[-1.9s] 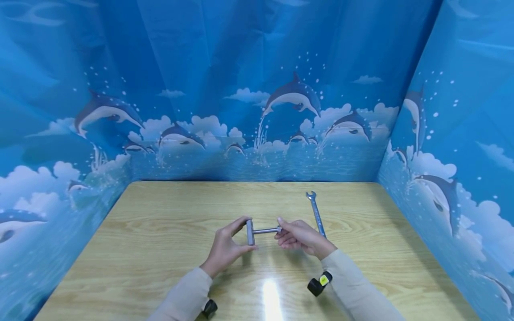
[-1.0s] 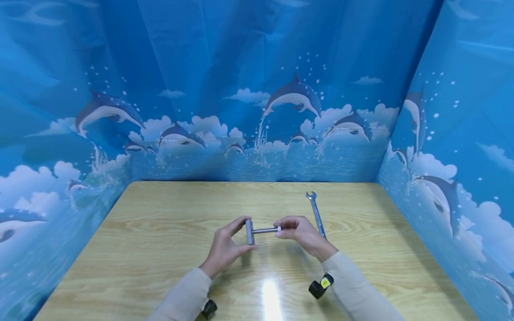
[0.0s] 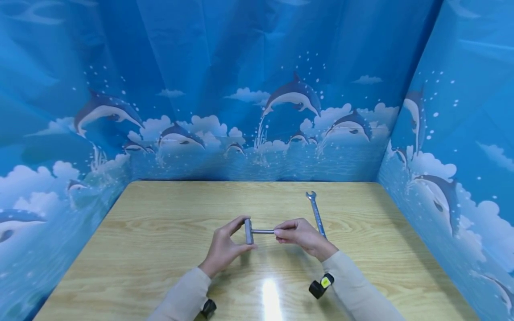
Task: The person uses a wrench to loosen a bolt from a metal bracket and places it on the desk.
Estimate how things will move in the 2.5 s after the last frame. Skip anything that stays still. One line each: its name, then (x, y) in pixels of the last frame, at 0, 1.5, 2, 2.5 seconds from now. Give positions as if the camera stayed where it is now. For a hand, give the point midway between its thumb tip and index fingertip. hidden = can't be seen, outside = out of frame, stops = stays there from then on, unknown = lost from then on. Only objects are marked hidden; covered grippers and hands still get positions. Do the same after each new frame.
square metal bracket with holes: (249, 231) (246, 223) (245, 215) (244, 215)
long steel bolt: (267, 232) (284, 216) (277, 215) (275, 214)
left hand: (253, 231) (240, 222) (239, 216) (238, 215)
right hand: (273, 232) (287, 221) (279, 221) (277, 221)

